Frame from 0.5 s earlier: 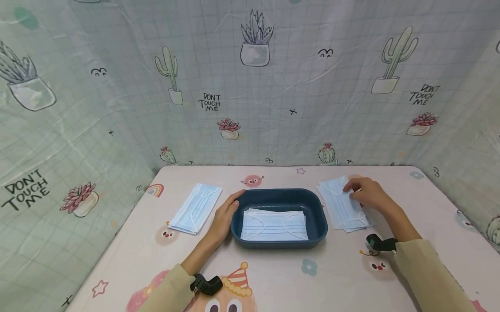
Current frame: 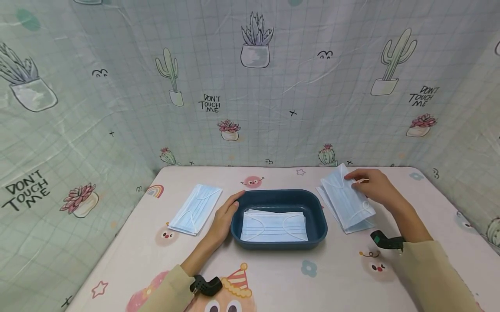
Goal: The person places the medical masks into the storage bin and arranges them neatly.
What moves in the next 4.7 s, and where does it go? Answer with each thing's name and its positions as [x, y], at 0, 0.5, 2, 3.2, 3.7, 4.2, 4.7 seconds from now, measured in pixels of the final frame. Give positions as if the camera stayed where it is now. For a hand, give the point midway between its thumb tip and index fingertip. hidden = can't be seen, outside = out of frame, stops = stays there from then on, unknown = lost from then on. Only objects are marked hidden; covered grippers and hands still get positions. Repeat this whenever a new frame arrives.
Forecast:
light blue medical mask: [348, 196] [345, 183] [276, 218] [273, 226] stops
right hand: [349, 182] [346, 167] [266, 203] [267, 218] [267, 217] [268, 214] [288, 194]

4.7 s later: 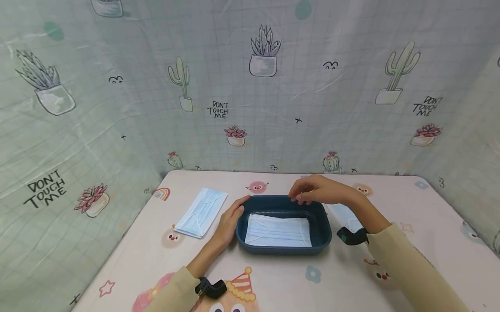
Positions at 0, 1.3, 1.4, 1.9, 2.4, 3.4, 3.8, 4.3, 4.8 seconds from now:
right hand: [293, 198] [350, 185] [351, 185] [357, 186] [360, 192] [357, 202] [356, 203] [351, 204] [349, 204]

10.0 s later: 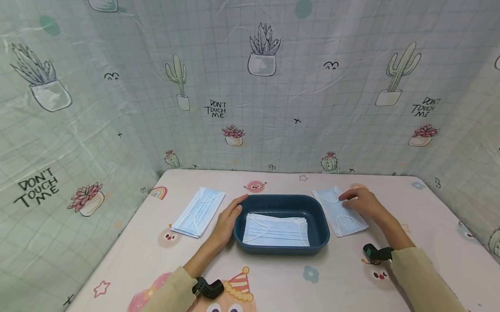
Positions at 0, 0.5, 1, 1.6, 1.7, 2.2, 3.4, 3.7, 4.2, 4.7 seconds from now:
light blue medical mask: [340, 211] [336, 212] [336, 212] [337, 212] [337, 212] [340, 203] [283, 204] [277, 222] [275, 229] [275, 230]
right hand: [340, 203] [336, 203] [335, 203] [337, 205] [337, 204] [340, 190] [277, 189] [269, 208] [267, 219] [269, 215]

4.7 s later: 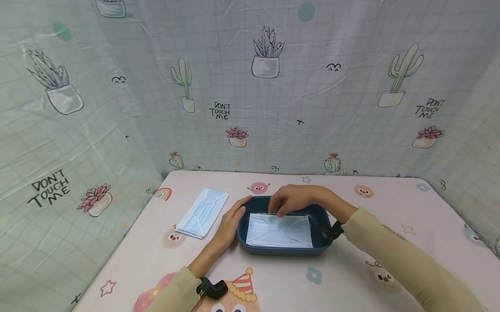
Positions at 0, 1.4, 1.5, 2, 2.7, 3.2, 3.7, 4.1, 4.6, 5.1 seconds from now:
left hand: [246, 202] [247, 203] [246, 203] [246, 202] [237, 195] [194, 195] [184, 209] [187, 214] stops
right hand: [273, 215] [308, 194] [306, 197] stops

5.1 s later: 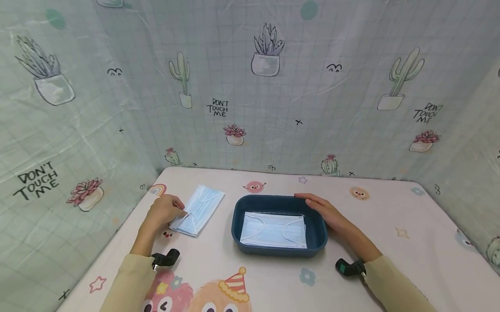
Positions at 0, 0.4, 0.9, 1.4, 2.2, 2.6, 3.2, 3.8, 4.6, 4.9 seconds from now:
left hand: [182, 214] [182, 213] [182, 214] [186, 212] [187, 201] [185, 196] [183, 192] [187, 202] [184, 212] [185, 204]

